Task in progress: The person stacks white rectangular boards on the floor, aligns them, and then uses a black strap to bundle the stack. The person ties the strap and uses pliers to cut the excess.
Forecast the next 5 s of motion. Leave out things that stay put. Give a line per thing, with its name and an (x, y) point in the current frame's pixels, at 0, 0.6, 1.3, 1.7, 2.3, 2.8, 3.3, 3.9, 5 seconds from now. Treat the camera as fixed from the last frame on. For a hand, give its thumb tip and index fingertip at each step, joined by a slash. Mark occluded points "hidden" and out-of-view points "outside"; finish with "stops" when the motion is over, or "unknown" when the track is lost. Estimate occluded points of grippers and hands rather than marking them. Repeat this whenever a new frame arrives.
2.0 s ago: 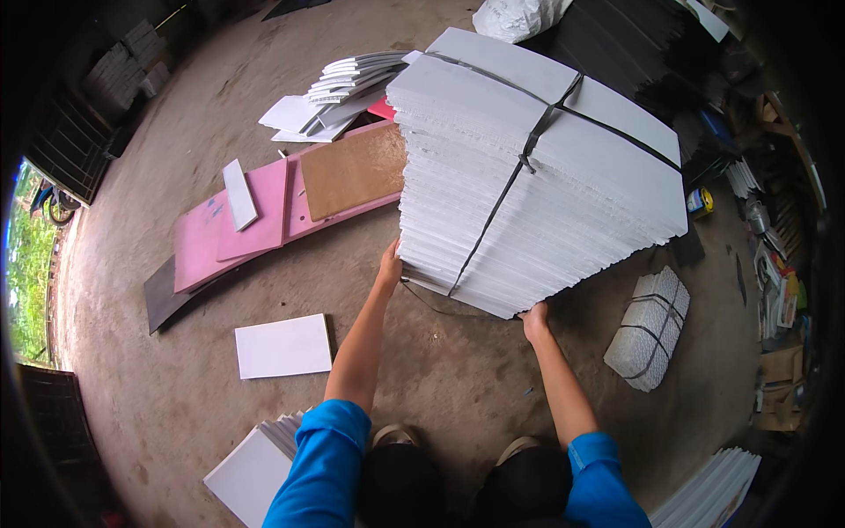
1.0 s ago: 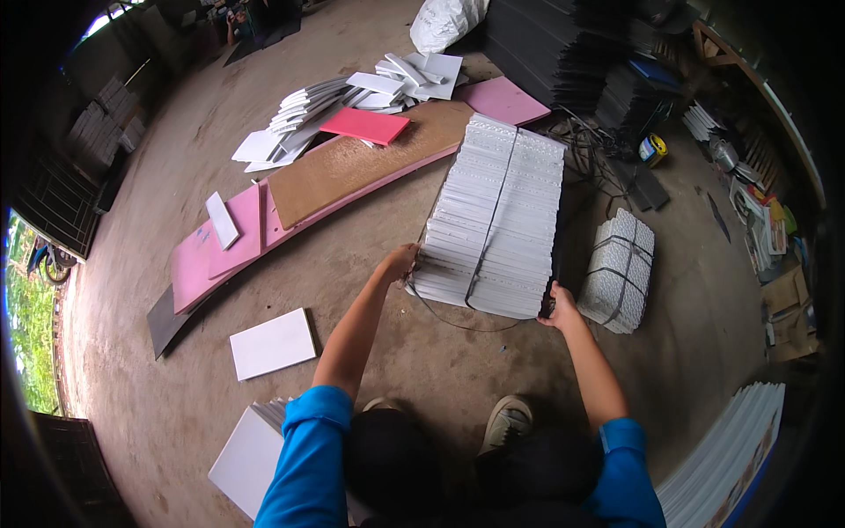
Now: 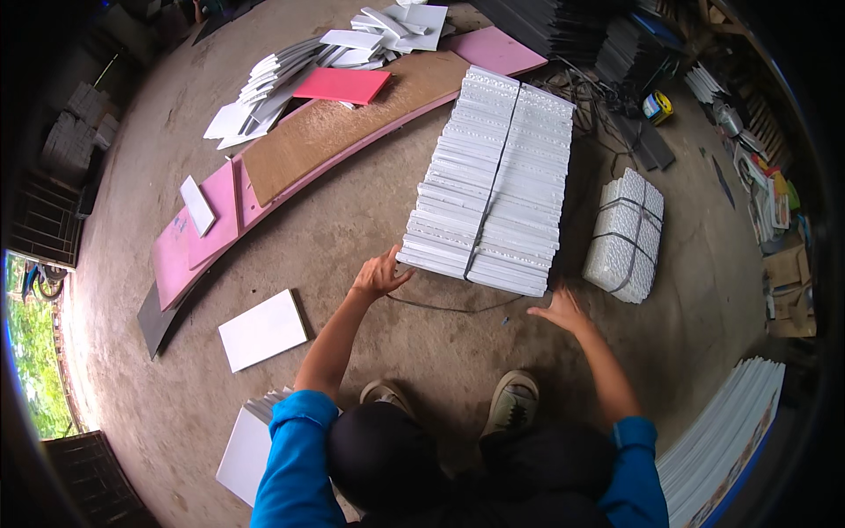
bundled stack of white boards: (491, 182) (501, 181) (513, 103) (492, 103) (485, 100) (516, 69) (494, 189) (484, 194) (486, 185)
black tying strap: (462, 310) (471, 308) (503, 228) (487, 200) (493, 216) (496, 194) (409, 279) (438, 283) (404, 270)
left hand: (411, 266)/(399, 252) (418, 234)/(404, 238) (389, 6)/(380, 18) (383, 8)/(370, 19) (375, 8)/(364, 22) (409, 37)/(399, 55) (399, 256)/(391, 264) (416, 267)/(393, 265) (410, 269)/(403, 260)
right hand: (532, 300)/(548, 270) (562, 264)/(579, 270) (635, 45)/(623, 75) (592, 34)/(599, 72) (593, 39)/(590, 58) (639, 76)/(637, 97) (531, 300)/(538, 304) (505, 303)/(505, 312) (428, 258)/(418, 264)

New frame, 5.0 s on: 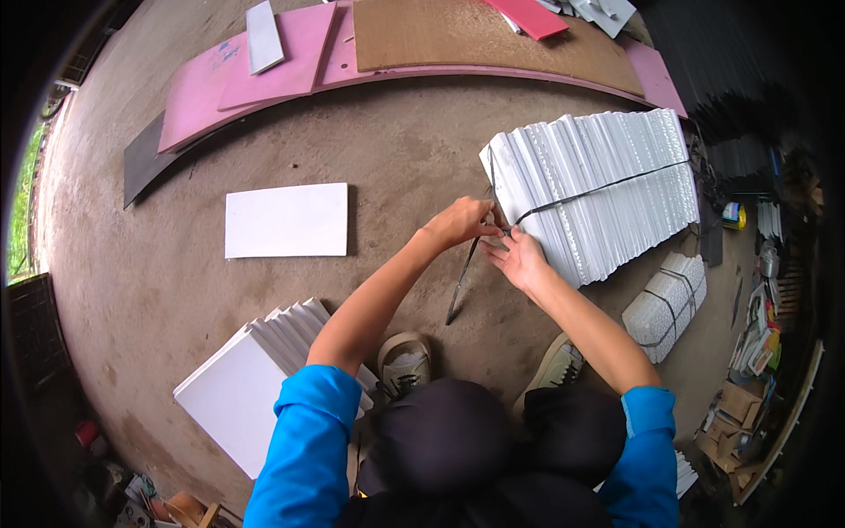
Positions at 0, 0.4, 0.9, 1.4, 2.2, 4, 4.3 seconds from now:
bundled stack of white boards: (597, 191) (584, 188) (587, 183) (581, 183) (559, 186) (583, 178) (583, 179)
black tying strap: (486, 227) (478, 226) (481, 219) (463, 197) (411, 237) (472, 193) (471, 192)
left hand: (502, 234)/(494, 218) (490, 225)/(482, 215) (490, 209)/(478, 206) (470, 192)/(458, 187) (409, 204)/(422, 185) (474, 188)/(463, 192) (467, 184)/(459, 184)
right hand: (514, 228)/(497, 226) (501, 220)/(482, 219) (492, 206)/(472, 213) (628, 182)/(624, 168) (642, 129)/(663, 115) (489, 176)/(501, 133) (484, 218)/(484, 189)

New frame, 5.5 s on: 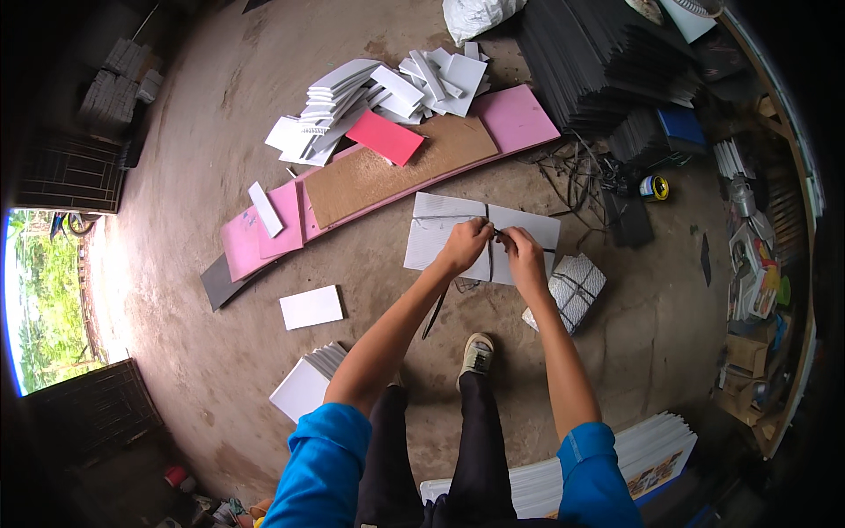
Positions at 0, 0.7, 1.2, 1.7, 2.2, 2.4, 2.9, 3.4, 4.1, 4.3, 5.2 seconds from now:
bundled stack of white boards: (482, 240) (474, 223) stops
black tying strap: (494, 234) (474, 223) (499, 239) (483, 228) (470, 233) (478, 233) (472, 240) (492, 243) (499, 242) (504, 242) (496, 234)
left hand: (491, 226)/(487, 230) (465, 224)/(463, 232) (488, 227)/(470, 230) (481, 228)/(475, 231) (471, 228)/(461, 233) (479, 223)/(473, 230) (455, 227)/(442, 237) (452, 255)/(448, 246) (485, 234)/(474, 227) (489, 235)/(479, 231) (492, 230)/(478, 234)
right hand: (505, 242)/(503, 235) (495, 212)/(498, 218) (521, 224)/(516, 232) (491, 225)/(494, 224) (477, 238)/(469, 237) (477, 244)/(478, 239) (484, 233)/(486, 239) (533, 217)/(524, 229) (514, 252)/(521, 251) (514, 257)/(518, 259) (496, 236)/(502, 232)

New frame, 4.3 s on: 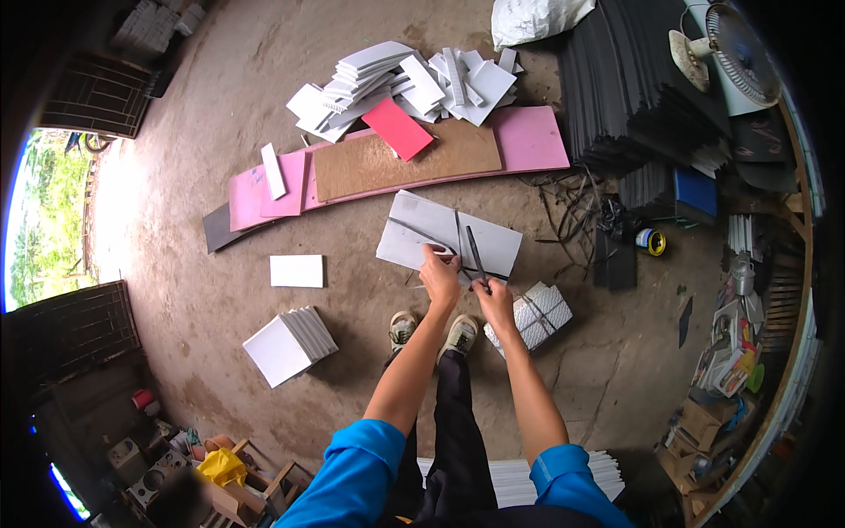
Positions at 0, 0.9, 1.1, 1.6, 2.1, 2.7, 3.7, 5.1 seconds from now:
black tying strap: (466, 267) (461, 257) (458, 258) (449, 263) (439, 272) (439, 274) (434, 278) (433, 278)
left hand: (454, 257)/(445, 251) (458, 253)/(444, 254) (457, 254)/(443, 258) (450, 277)/(450, 265) (409, 262)/(419, 269) (406, 268)/(414, 265) (375, 287)/(370, 264) (274, 276)/(291, 299)
right hand: (471, 283)/(476, 284) (460, 259)/(468, 256) (459, 261)/(466, 260) (455, 263)/(452, 264) (454, 276)/(452, 273) (451, 279)/(457, 279) (447, 280)/(448, 276) (447, 284)/(460, 263)

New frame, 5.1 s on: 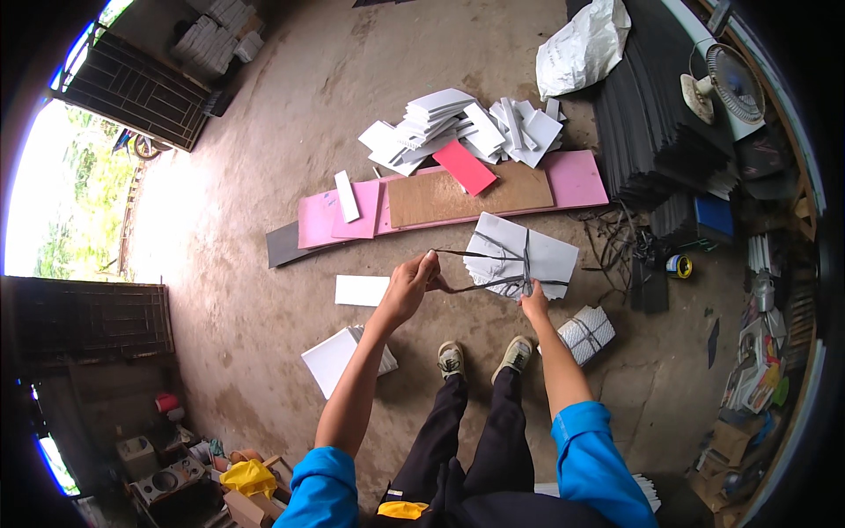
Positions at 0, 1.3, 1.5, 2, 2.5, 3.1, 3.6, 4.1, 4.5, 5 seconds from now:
black tying strap: (523, 277) (514, 267) (525, 267) (521, 269) (523, 270) (525, 259) (526, 259) (528, 267) (522, 261) (524, 258)
black strap offcut: hidden hidden (357, 289) (415, 294) stops
left hand: (425, 248)/(429, 272) (306, 260)/(295, 277) (322, 265)/(312, 276) (508, 283)/(511, 267) (514, 276)/(514, 260) (521, 255)/(519, 255) (522, 260)/(523, 266) (524, 268)/(522, 273) (518, 266)/(517, 267) (520, 258)/(517, 259)
right hand: (521, 295)/(531, 278) (526, 300)/(530, 274) (524, 301)/(529, 275) (520, 309)/(525, 283) (521, 295)/(531, 284) (526, 263)/(531, 256) (529, 257)/(529, 252) (528, 236)/(532, 242) (533, 265)/(530, 253) (530, 258)/(528, 253)

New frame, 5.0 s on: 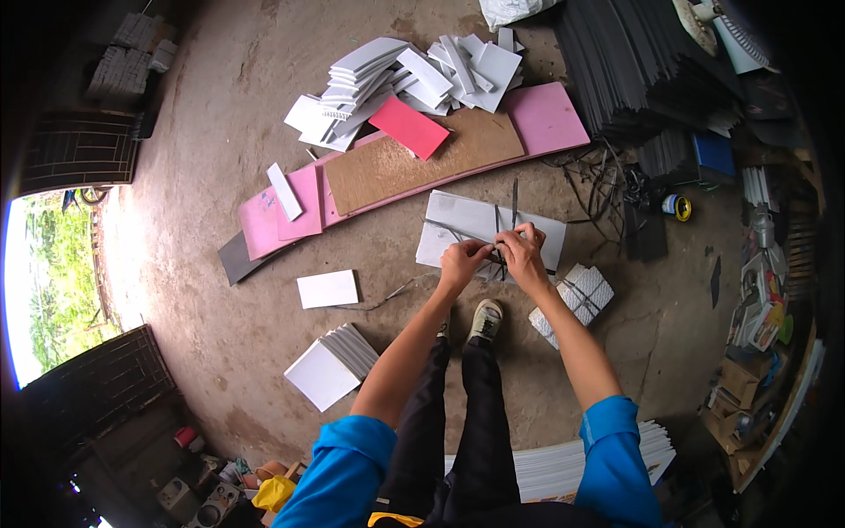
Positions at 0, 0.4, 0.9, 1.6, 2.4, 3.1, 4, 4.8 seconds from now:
left hand: (490, 248)/(487, 247) (489, 253)/(486, 247) (488, 254)/(487, 256) (486, 249)/(485, 251) (486, 269)/(486, 267) (479, 233)/(483, 250) (472, 272)/(478, 288) (477, 233)/(468, 234)
right hand: (503, 248)/(500, 243) (498, 247)/(500, 242) (500, 260)/(497, 249) (529, 243)/(537, 259) (507, 162)/(511, 169) (522, 159)/(519, 174) (544, 171)/(541, 188) (504, 262)/(514, 258)

